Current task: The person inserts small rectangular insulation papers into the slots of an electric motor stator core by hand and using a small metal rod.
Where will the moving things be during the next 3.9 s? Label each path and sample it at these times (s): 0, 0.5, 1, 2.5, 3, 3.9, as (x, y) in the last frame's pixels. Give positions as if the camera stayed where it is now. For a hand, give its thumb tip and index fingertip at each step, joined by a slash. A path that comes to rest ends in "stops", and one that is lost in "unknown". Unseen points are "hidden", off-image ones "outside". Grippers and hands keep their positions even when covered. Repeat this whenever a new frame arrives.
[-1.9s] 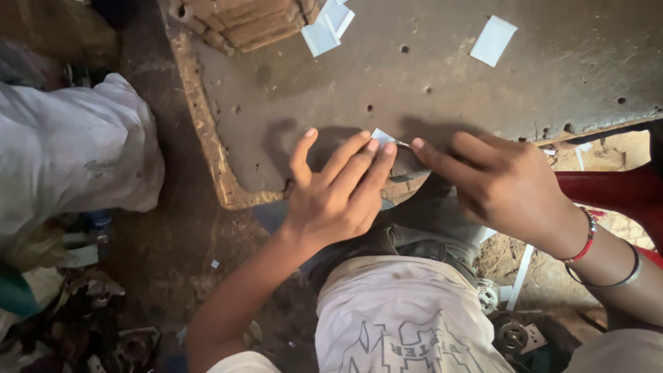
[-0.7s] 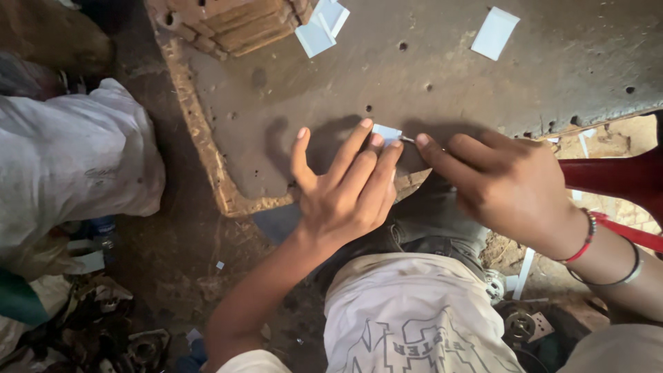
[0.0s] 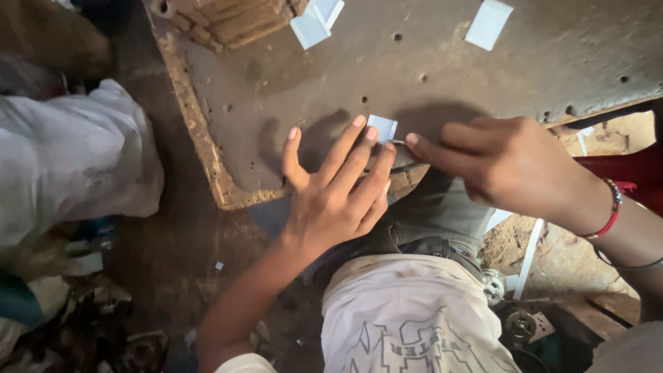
thin metal rod with red handle: (400, 142) (566, 26) (610, 30) (431, 115) (430, 119) (430, 196)
small pale blue insulation paper: (382, 130) (381, 44) outside outside hidden hidden
small pale blue insulation paper: hidden hidden hidden (406, 117) (405, 113) (385, 127)
left hand: (381, 178)/(387, 147) (395, 115)/(380, 66) (481, 17)/outside (418, 170)/(411, 129) (404, 156)/(411, 125) (378, 143)/(389, 131)
right hand: (474, 166)/(417, 133) (551, 68)/(543, 44) (613, 40)/(615, 12) (489, 153)/(446, 117) (488, 160)/(442, 120) (492, 210)/(444, 183)

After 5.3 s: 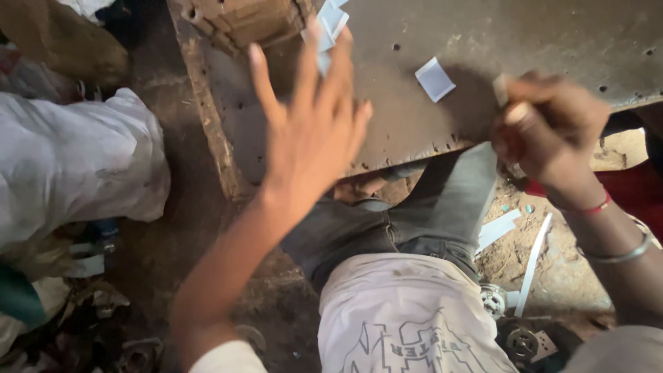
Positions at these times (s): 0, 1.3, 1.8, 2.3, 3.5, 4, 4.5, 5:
thin metal rod with red handle: (504, 102) (412, 144) (424, 187) (419, 122) hidden (527, 95) (528, 98) (425, 130)
small pale blue insulation paper: (435, 80) hidden (399, 134) (390, 130) (376, 123) (374, 68) (372, 5) (372, 5)
small pale blue insulation paper: hidden hidden hidden hidden hidden hidden (401, 150) (391, 134)
left hand: (374, 111)/(353, 67) (397, 173)/(393, 124) (393, 148)/(392, 132) (403, 177)/(398, 133) (377, 167)/(387, 126) (417, 48)/outside (404, 176)/(402, 155) (404, 172)/(407, 137)
right hand: (502, 125)/(498, 108) (469, 158)/(426, 136) (462, 190)/(433, 177) (473, 153)/(433, 120) (472, 163)/(427, 141) (532, 117)/(526, 91) (529, 120)/(518, 96) (474, 152)/(444, 125)

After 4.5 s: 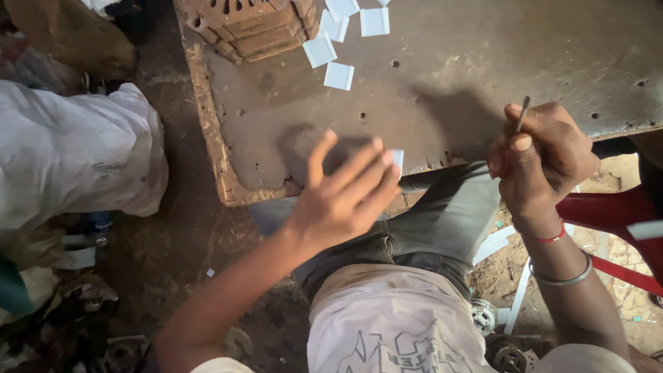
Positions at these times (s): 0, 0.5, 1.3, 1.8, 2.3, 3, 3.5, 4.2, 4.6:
thin metal rod with red handle: (521, 117) (420, 142) (409, 167) (415, 168) (410, 144) (486, 126) (521, 117) (440, 136) (416, 145)
small pale blue insulation paper: (396, 161) (387, 144) (376, 144) (382, 138) (389, 134) (386, 145) (397, 134) (348, 92) (348, 92)
small pale blue insulation paper: hidden hidden hidden hidden hidden hidden (461, 76) (393, 133) (395, 134)
left hand: (398, 186)/(396, 166) (397, 182)/(403, 147) (394, 168)/(389, 145) (374, 163)/(386, 149) (380, 173)/(389, 147) (381, 83)/(382, 41) (440, 157)/(459, 84) (384, 174)/(403, 145) (383, 171)/(403, 151)
right hand: (521, 139)/(512, 114) (468, 167)/(439, 139) (460, 181)/(422, 164) (469, 181)/(430, 161) (468, 175)/(425, 137) (493, 144)/(478, 125) (526, 134)/(512, 120) (480, 158)/(459, 132) (476, 177)/(428, 138)

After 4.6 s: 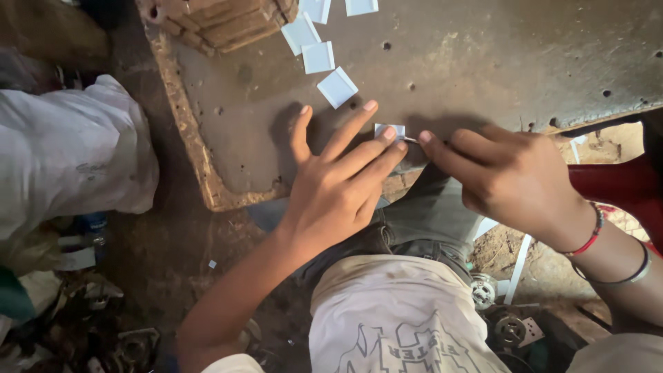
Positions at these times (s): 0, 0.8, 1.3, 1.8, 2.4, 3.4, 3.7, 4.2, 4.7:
thin metal rod with red handle: (411, 140) (420, 231) (412, 137) (407, 136) (498, 111) (521, 108) (530, 110) hidden hidden
small pale blue insulation paper: (390, 133) (388, 144) (386, 138) (384, 138) (387, 149) (381, 26) (378, 20) (375, 28) (372, 34)
left hand: (378, 170)/(398, 148) (385, 172)/(386, 153) (384, 170)/(400, 142) (381, 173)/(391, 140) (386, 132)/(377, 77) (399, 14)/outside (393, 8)/outside (387, 13)/outside (382, 28)/outside
right hand: (476, 170)/(424, 132) (465, 227)/(431, 219) (475, 168)/(425, 132) (466, 166)/(421, 132) (485, 142)/(473, 109) (525, 124)/(517, 98) (528, 131)/(517, 103) (460, 223)/(435, 211) (501, 302)/(498, 321)

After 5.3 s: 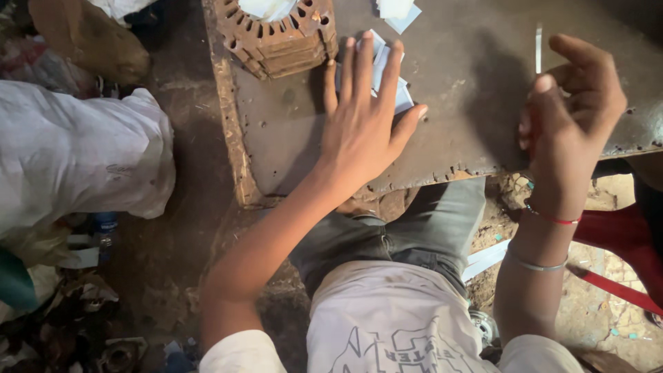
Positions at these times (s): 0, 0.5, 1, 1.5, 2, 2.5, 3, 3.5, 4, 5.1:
thin metal rod with red handle: (539, 60) (498, 48) (499, 53) (438, 149) (464, 129) (433, 145) (522, 55) (516, 49) (516, 57) (523, 62)
bunch of folded insulation papers: (379, 70) (391, 59) (332, 92) (331, 96) (337, 93) (334, 97) (380, 95) (285, 102) (287, 111) (284, 112)
left hand: (420, 109)/(392, 43) (428, 80)/(412, 48) (423, 75)/(415, 52) (425, 79)/(407, 79) (433, 83)/(412, 88) (435, 99)/(408, 100) (411, 60)/(380, 96) (372, 60)/(348, 79) stops
right hand: (539, 82)/(557, 46) (507, 60)/(502, 58) (509, 69)/(502, 65) (484, 174)/(450, 148) (489, 184)/(457, 148) (477, 179)/(441, 147) (540, 107)/(521, 82) (539, 99)/(524, 62) (539, 99)/(526, 67) (539, 107)/(531, 78)

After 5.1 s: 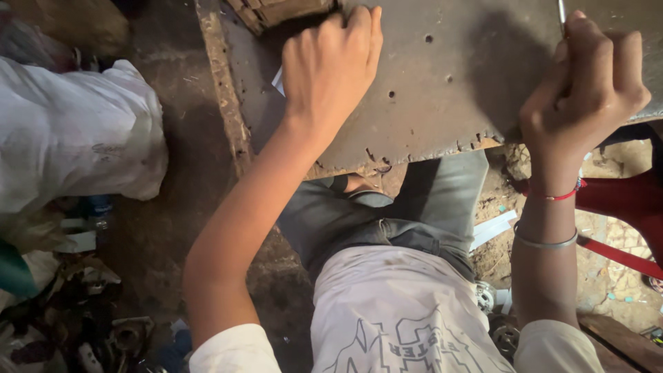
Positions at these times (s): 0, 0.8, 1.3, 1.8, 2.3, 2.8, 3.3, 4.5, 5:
thin metal rod with red handle: (562, 15) (567, 16) (568, 18) (566, 16) (565, 22) (566, 20) (571, 28) (567, 25) (564, 21)
left hand: (378, 12)/(353, 36) (382, 14)/(357, 37) (383, 16)/(359, 40) (382, 17)/(360, 41) (384, 17)/(360, 46) (384, 16)/(360, 45) (386, 16)/(360, 49) (385, 20)/(361, 45) (389, 21)/(364, 50)
right hand: (576, 69)/(571, 34) (586, 69)/(577, 35) (585, 67)/(578, 34) (587, 68)/(579, 35) (586, 58)/(578, 37) (586, 67)/(581, 36) (587, 67)/(581, 39) (585, 64)/(581, 39) (580, 65)/(576, 39)

